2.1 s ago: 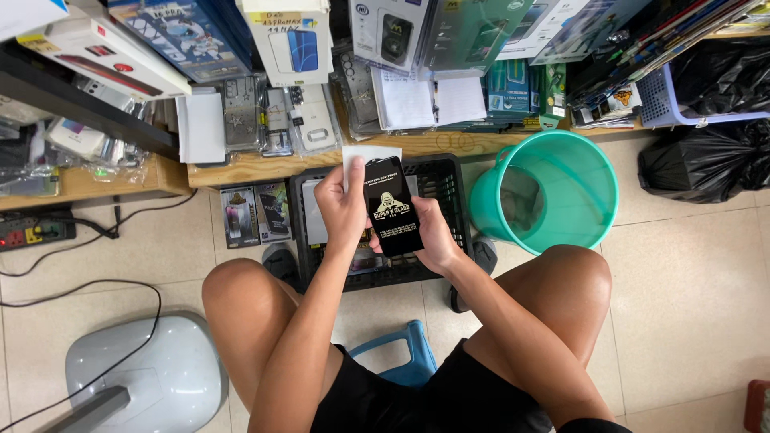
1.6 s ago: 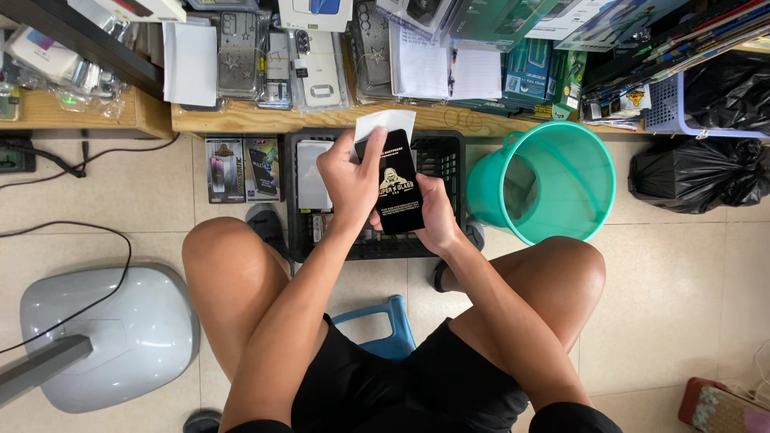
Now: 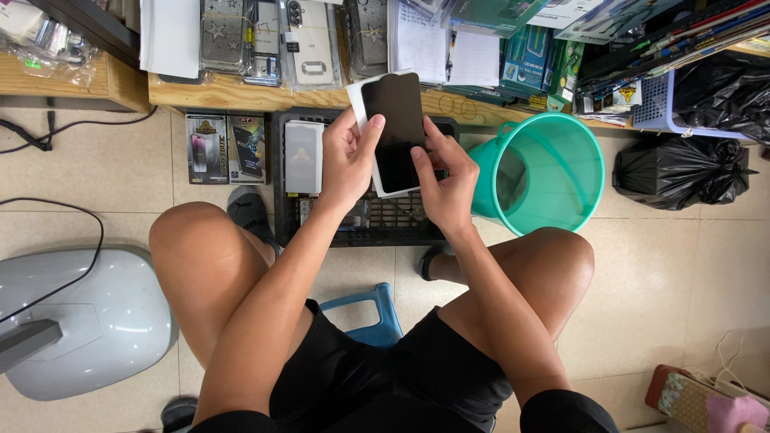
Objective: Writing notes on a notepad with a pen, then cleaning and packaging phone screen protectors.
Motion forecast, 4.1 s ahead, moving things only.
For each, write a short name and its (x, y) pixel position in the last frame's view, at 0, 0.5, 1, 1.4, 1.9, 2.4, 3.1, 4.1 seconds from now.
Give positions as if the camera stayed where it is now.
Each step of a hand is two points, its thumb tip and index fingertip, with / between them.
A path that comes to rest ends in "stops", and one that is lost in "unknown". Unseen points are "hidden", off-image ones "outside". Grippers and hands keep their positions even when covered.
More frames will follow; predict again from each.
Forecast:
black glass screen protector: (395, 132) (399, 139) (423, 130) (506, 111) (495, 115) (467, 122) (455, 144) (444, 149)
white translucent sleeve: (360, 108) (360, 114) (383, 134) (416, 157) (434, 169) (429, 196) (423, 197) (422, 193)
left hand: (376, 123)/(386, 124) (384, 125)/(382, 136) (399, 135)/(392, 138) (418, 153)/(409, 172) (425, 179)/(428, 175) (426, 190)/(418, 202) (424, 184)/(401, 203) (427, 178)/(411, 197)
right hand: (420, 151)/(429, 121) (424, 152)/(428, 131) (405, 170)/(443, 123) (532, 125)/(492, 107) (535, 127)/(475, 108) (502, 129)/(441, 113) (525, 132)/(492, 101) (478, 144)/(444, 125)

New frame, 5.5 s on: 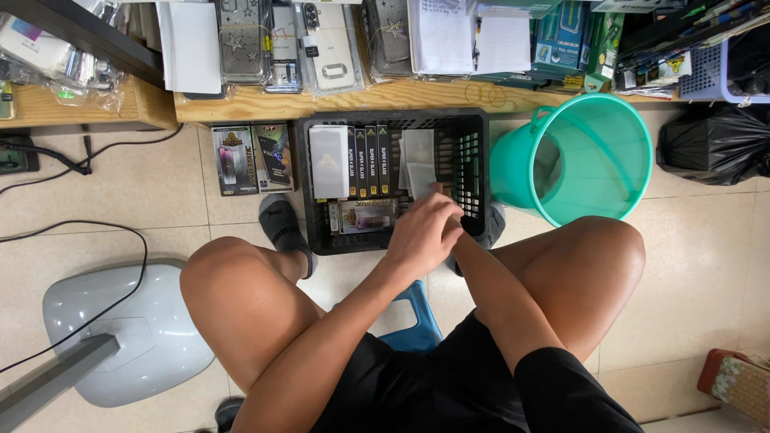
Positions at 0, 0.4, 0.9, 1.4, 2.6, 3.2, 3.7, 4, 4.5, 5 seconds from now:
white translucent sleeve: (421, 179) (415, 154) (419, 162) (419, 162) (419, 162) (419, 162) (419, 162) (419, 162) (419, 162) hidden
black glass screen protector: hidden hidden hidden hidden hidden hidden (449, 142) (461, 158) (494, 147) (513, 153)
white translucent sleeve: (328, 161) (328, 161) (328, 161) (329, 161) (393, 144) (399, 169) (432, 164) (438, 176) (444, 193) (429, 162)
left hand: (461, 231)/(461, 217) (462, 227)/(463, 214) (466, 229)/(469, 215) (466, 229)/(467, 213) (400, 168)/(373, 138) (424, 141)/(403, 126) (455, 186)/(424, 129) (455, 205)/(437, 140) (471, 227)/(456, 152) (425, 155)/(426, 146)
right hand: (427, 198)/(456, 177) (401, 170)/(412, 163) (327, 180)/(346, 173) (340, 173)/(346, 173) (414, 151)/(414, 136) (423, 226)/(421, 201) (494, 156)/(480, 158) (481, 152)/(474, 155) (495, 173)/(508, 107) (566, 132)/(491, 113)

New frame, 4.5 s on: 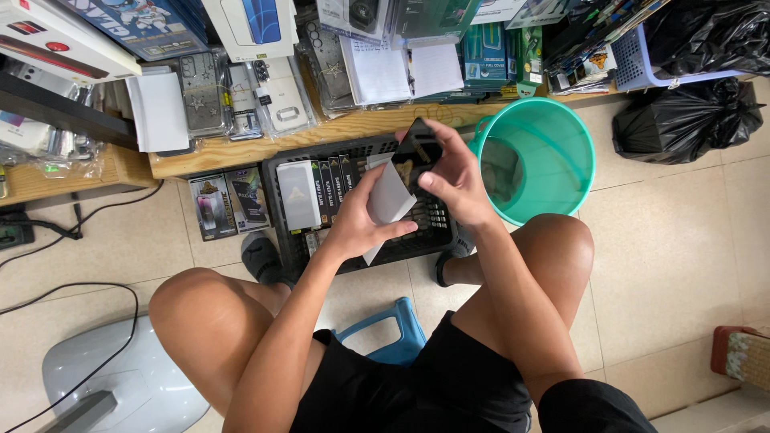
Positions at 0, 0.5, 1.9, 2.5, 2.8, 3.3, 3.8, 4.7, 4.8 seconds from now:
black glass screen protector: (415, 156) (440, 159) (414, 168) (414, 160) (393, 171) (384, 171) (389, 176) (476, 136) (473, 139)
white translucent sleeve: (389, 204) (374, 180) (373, 164) (360, 164) (379, 192) (351, 154) (359, 155) (395, 206) (399, 212)
left hand: (415, 231)/(393, 166) (367, 173)/(366, 165) (381, 183)/(372, 157) (355, 165)/(312, 133) (366, 173)/(387, 179) (362, 168)/(376, 168) (372, 172)/(378, 168) (404, 198)/(399, 209) (409, 207)/(396, 221)
right hand: (419, 179)/(422, 121) (480, 134)/(414, 128) (444, 144)/(405, 149) (438, 153)/(401, 144) (394, 171)/(402, 146) (406, 167)/(408, 142) (400, 169)/(410, 132) (525, 128)/(458, 103) (517, 128)/(450, 106)

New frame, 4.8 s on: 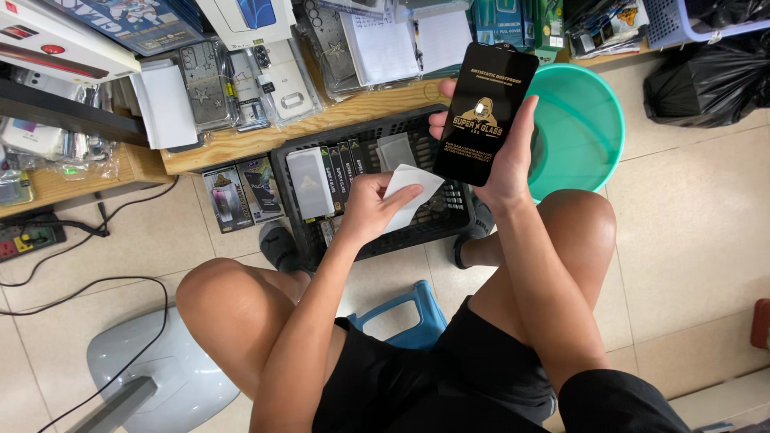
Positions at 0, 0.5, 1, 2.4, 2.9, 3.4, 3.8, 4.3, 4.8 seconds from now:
black glass screen protector: (484, 114) (446, 133) (448, 133) hidden hidden hidden hidden hidden hidden
white translucent sleeve: (409, 196) (413, 217) (414, 223) (378, 163) (374, 155) (373, 160) (390, 156) (398, 171) (398, 164)
left hand: (419, 191)/(406, 206) (426, 203)/(410, 219) (428, 199)/(414, 219) (352, 152)/(362, 136) (356, 156)/(359, 150) (350, 163)/(346, 157) (343, 162)/(346, 156) (425, 222)/(426, 216) (420, 215)/(423, 209)
right hand: (533, 99)/(458, 80) (497, 107)/(417, 104) (494, 123)/(440, 101) (371, 197)/(382, 145) (379, 182)/(379, 144) (382, 187)/(377, 149) (390, 188)/(402, 154) (391, 194)/(409, 176) (342, 179)/(347, 182)

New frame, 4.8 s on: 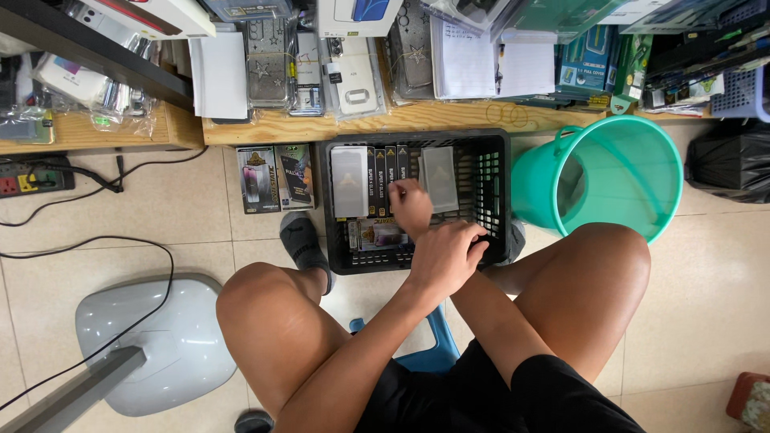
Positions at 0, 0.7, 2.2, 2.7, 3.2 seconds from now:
white translucent sleeve: (349, 182) (349, 182) (417, 189) (428, 167) (450, 190)
black glass screen protector: hidden hidden hidden (460, 147) (499, 182)
left hand: (483, 245)/(484, 237) (485, 246)/(487, 235) (459, 172)/(413, 147) (482, 195)/(437, 149) (488, 234)/(464, 170)
right hand: (389, 183)/(392, 186) (366, 191)/(367, 189) (458, 250)/(462, 234) (486, 210)/(482, 206) (520, 178)/(509, 191)

